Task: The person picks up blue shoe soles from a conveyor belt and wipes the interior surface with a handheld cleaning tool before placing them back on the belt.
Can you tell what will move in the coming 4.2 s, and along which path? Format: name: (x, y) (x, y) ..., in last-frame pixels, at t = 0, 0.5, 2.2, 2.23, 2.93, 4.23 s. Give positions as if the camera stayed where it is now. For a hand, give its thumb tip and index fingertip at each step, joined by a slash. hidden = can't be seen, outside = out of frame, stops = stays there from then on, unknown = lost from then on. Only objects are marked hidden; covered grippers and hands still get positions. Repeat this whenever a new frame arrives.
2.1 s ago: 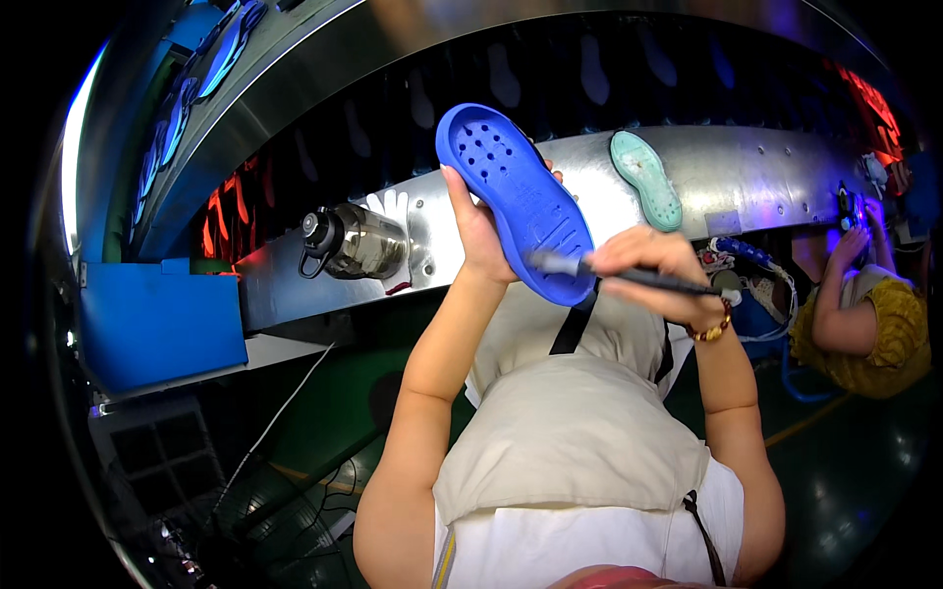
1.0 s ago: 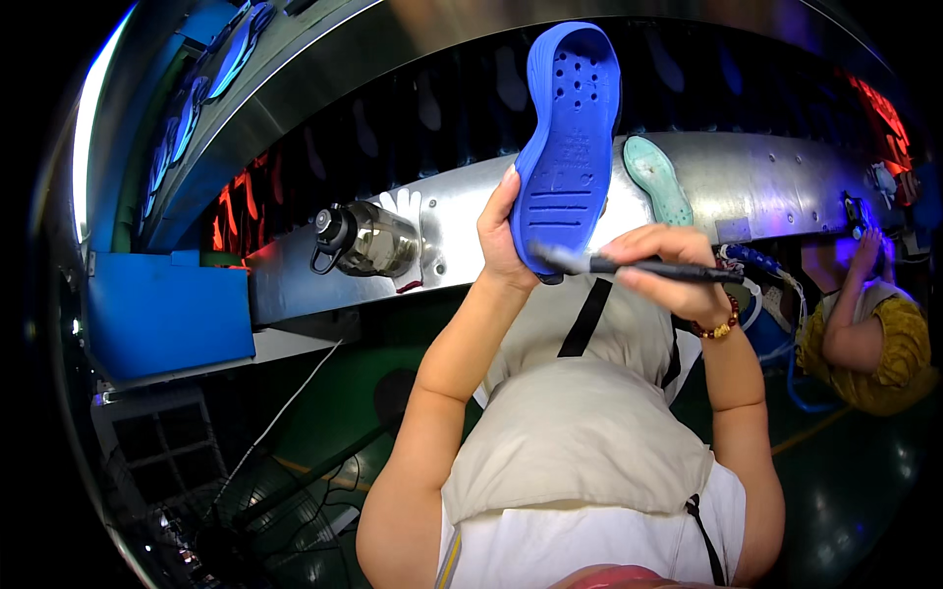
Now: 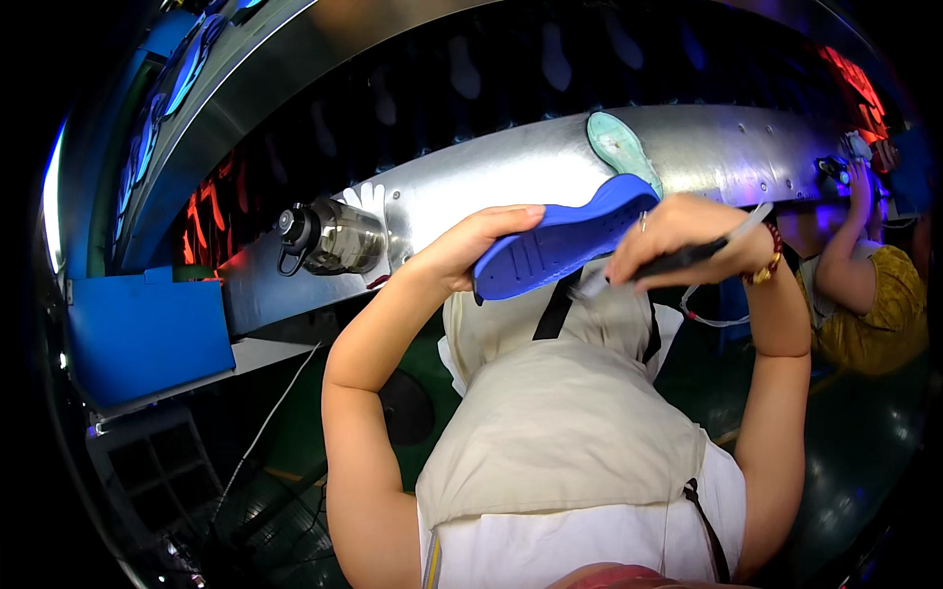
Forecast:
black-handled brush with hose: (656, 265) (646, 231) (625, 229) (634, 237) (706, 220) (706, 201)
blue shoe sole: (564, 240) (537, 234) (537, 172) (539, 163) outside (231, 5)
left hand: (541, 209)/(560, 218) (513, 210)/(533, 211) (495, 163)/(530, 161) (488, 158)/(527, 149) outside outside
right hand: (637, 279)/(620, 270) (636, 252)/(623, 238) (615, 219)/(607, 223) (643, 218)/(631, 217) (708, 204)/(697, 200) (709, 192)/(694, 183)

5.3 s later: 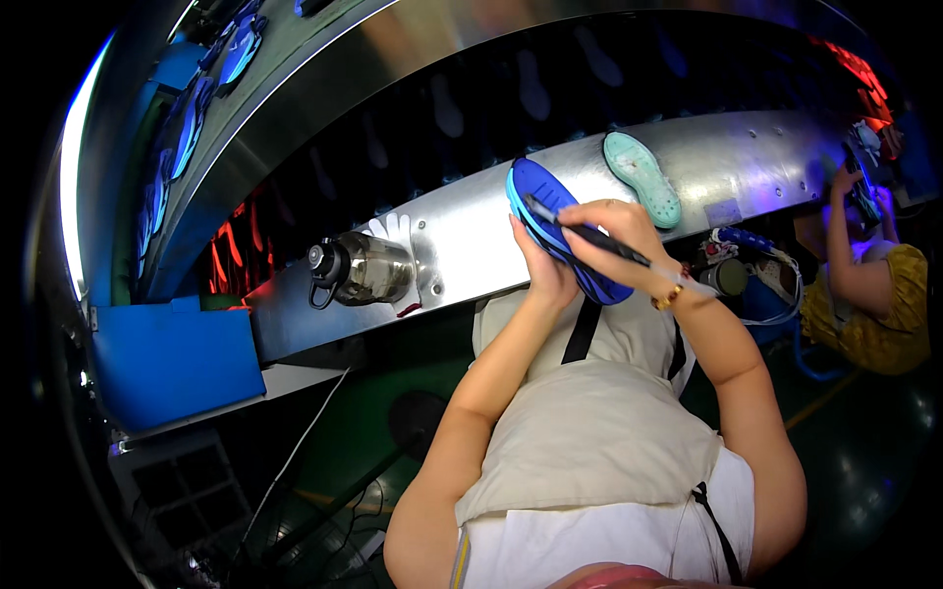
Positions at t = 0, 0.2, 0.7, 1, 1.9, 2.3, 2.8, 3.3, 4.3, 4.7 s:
black-handled brush with hose: (592, 236) (633, 287) (630, 227) (627, 241) (629, 237) (641, 265) (660, 268) (658, 215) (621, 260) (643, 266)
blue shoe sole: (567, 236) (544, 231) (558, 232) (531, 206) (510, 172) (574, 170) (599, 241) (573, 224) (546, 221) (522, 204)
left hand: (504, 220)/(559, 197) (479, 218)/(557, 201) (480, 212)/(566, 195) (439, 207)/(550, 168) (426, 165)/(523, 126) (517, 189)/(563, 182) (566, 221)/(585, 230) (494, 207)/(544, 216) (468, 188)/(555, 172) (437, 176)/(529, 152)
right hand: (579, 237)/(569, 220) (617, 293)/(608, 282) (617, 233)/(605, 220) (617, 265)/(607, 243) (629, 238)/(614, 225) (627, 284)/(611, 264) (652, 291)/(633, 275) (656, 248)/(644, 227) (610, 267)/(599, 254) (636, 282)/(621, 267)

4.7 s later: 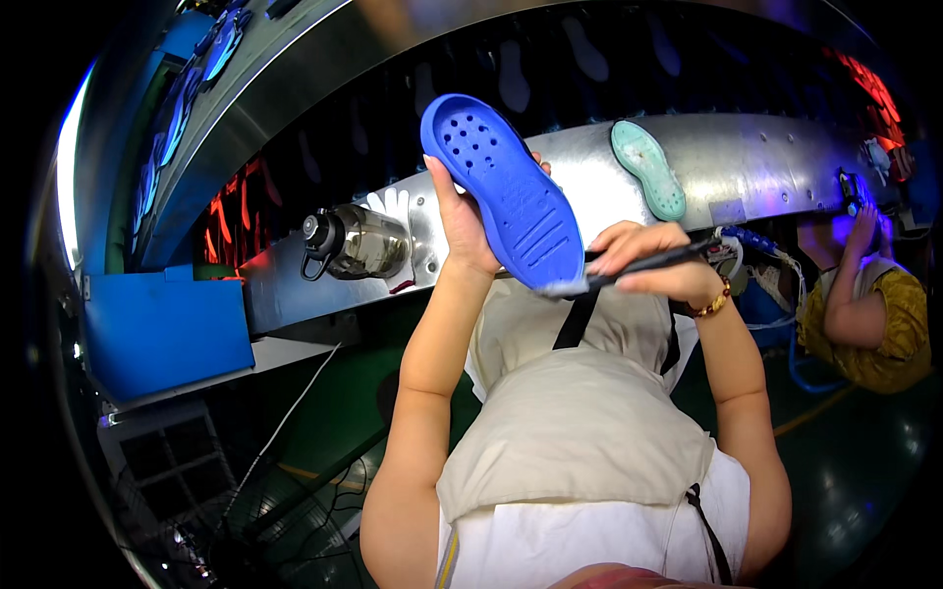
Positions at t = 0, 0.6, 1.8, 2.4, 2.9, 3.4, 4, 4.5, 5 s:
black-handled brush with hose: (626, 268) (610, 267) (664, 247) (636, 183) (630, 226) (668, 206) (645, 200) stops
blue shoe sole: (505, 194) (536, 142) (585, 229) (573, 194) (556, 191) outside outside stops
left hand: (419, 162)/(517, 141) (482, 164)/(543, 135) (555, 205)/(575, 219) (528, 185)/(565, 184) (517, 187)/(552, 185) outside outside outside outside
right hand: (618, 284)/(604, 267) (600, 269)/(587, 250) (647, 272)/(626, 261) (617, 181)/(609, 181) (605, 220)/(602, 217) (683, 196)/(665, 196) (659, 188)/(641, 191) stops

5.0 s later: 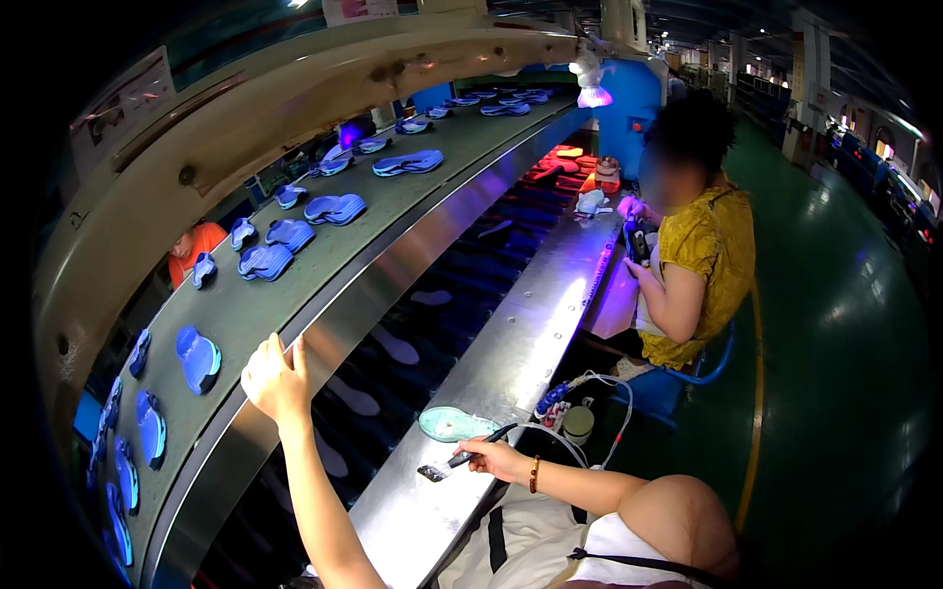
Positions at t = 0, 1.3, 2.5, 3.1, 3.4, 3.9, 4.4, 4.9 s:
black-handled brush with hose: (466, 455) (478, 446) (494, 437) stops
left hand: (296, 341)/(271, 337) (308, 334)/(281, 335) stops
right hand: (462, 444)/(455, 454) (481, 432)/(476, 442) (497, 423)/(491, 432) stops

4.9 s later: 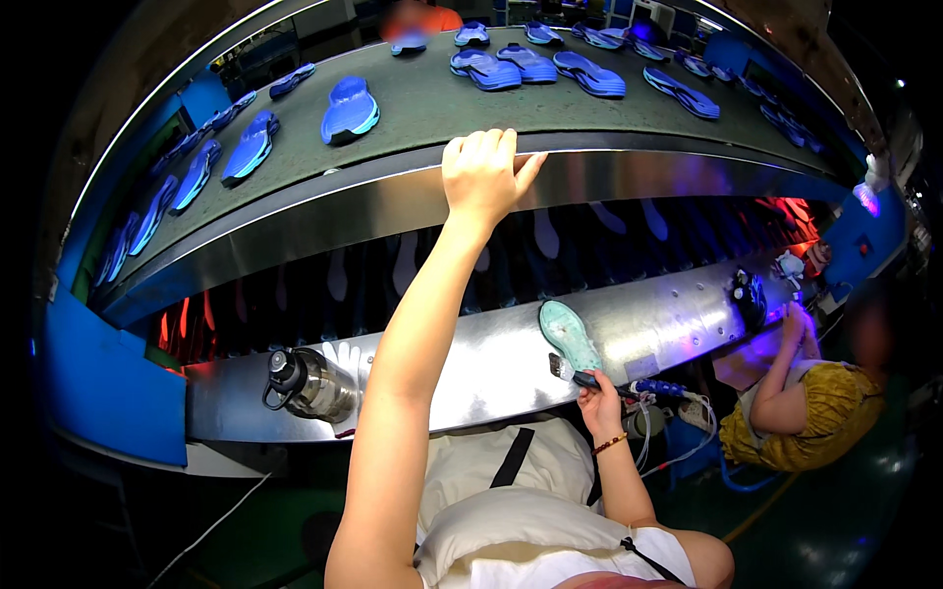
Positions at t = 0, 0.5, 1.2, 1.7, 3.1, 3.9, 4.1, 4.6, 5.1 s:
black-handled brush with hose: (588, 380) (597, 381) (588, 375) (590, 365) (587, 340) (583, 364) (580, 370) (571, 349) (571, 415)
blue shoe sole: (485, 69) (485, 69) (496, 64) (587, 82) (486, 392) (547, 386) (538, 385) (539, 392) (507, 381)
left hand: (540, 156)/(510, 136) (545, 127)/(522, 90) (510, 88)/(490, 73) (536, 95)/(521, 88) (466, 374)/(488, 379) (480, 349)/(538, 364) (479, 351)/(541, 360) (483, 358)/(545, 358) (448, 348)/(514, 350)
right hand: (600, 372)/(588, 375) (608, 374)/(597, 376) (600, 369)/(589, 371) (599, 358)/(588, 359) (584, 331)/(573, 332) (562, 366)/(551, 356) (573, 370)/(564, 359) (563, 344)/(558, 337) (552, 426)/(545, 415)

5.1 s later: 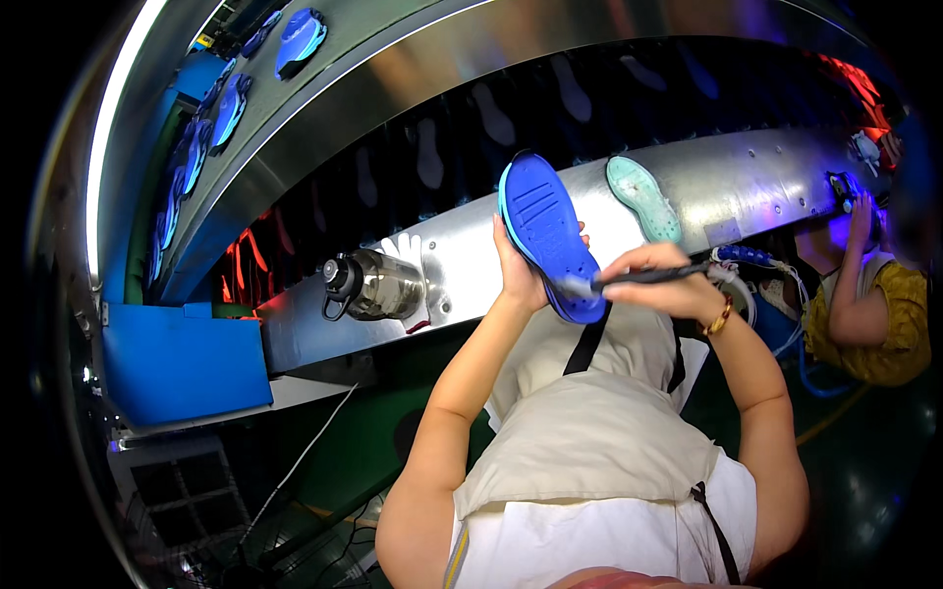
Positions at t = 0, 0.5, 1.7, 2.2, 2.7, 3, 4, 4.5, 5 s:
black-handled brush with hose: (634, 278) (632, 224) (640, 254) (628, 244) (656, 282) (665, 281) (627, 230) (617, 275) (638, 265)
blue shoe sole: (551, 239) (576, 239) (525, 197) (560, 160) (619, 224) (603, 267) (569, 245) (552, 234) (533, 212)
left hand: (493, 215)/(566, 210) (510, 209)/(599, 207) (445, 189)/(535, 155) (501, 199)/(571, 172) (564, 219)/(597, 225) (574, 243)/(591, 253) (506, 199)/(585, 201) (485, 195)/(564, 179) (457, 178)/(537, 155)
right hand: (613, 292)/(605, 280) (620, 228)/(610, 217) (633, 272)/(624, 256) (630, 244)/(615, 233) (639, 312)/(621, 293) (659, 307)/(639, 296) (611, 237)/(605, 227) (600, 286)/(595, 268) (638, 277)/(627, 262)

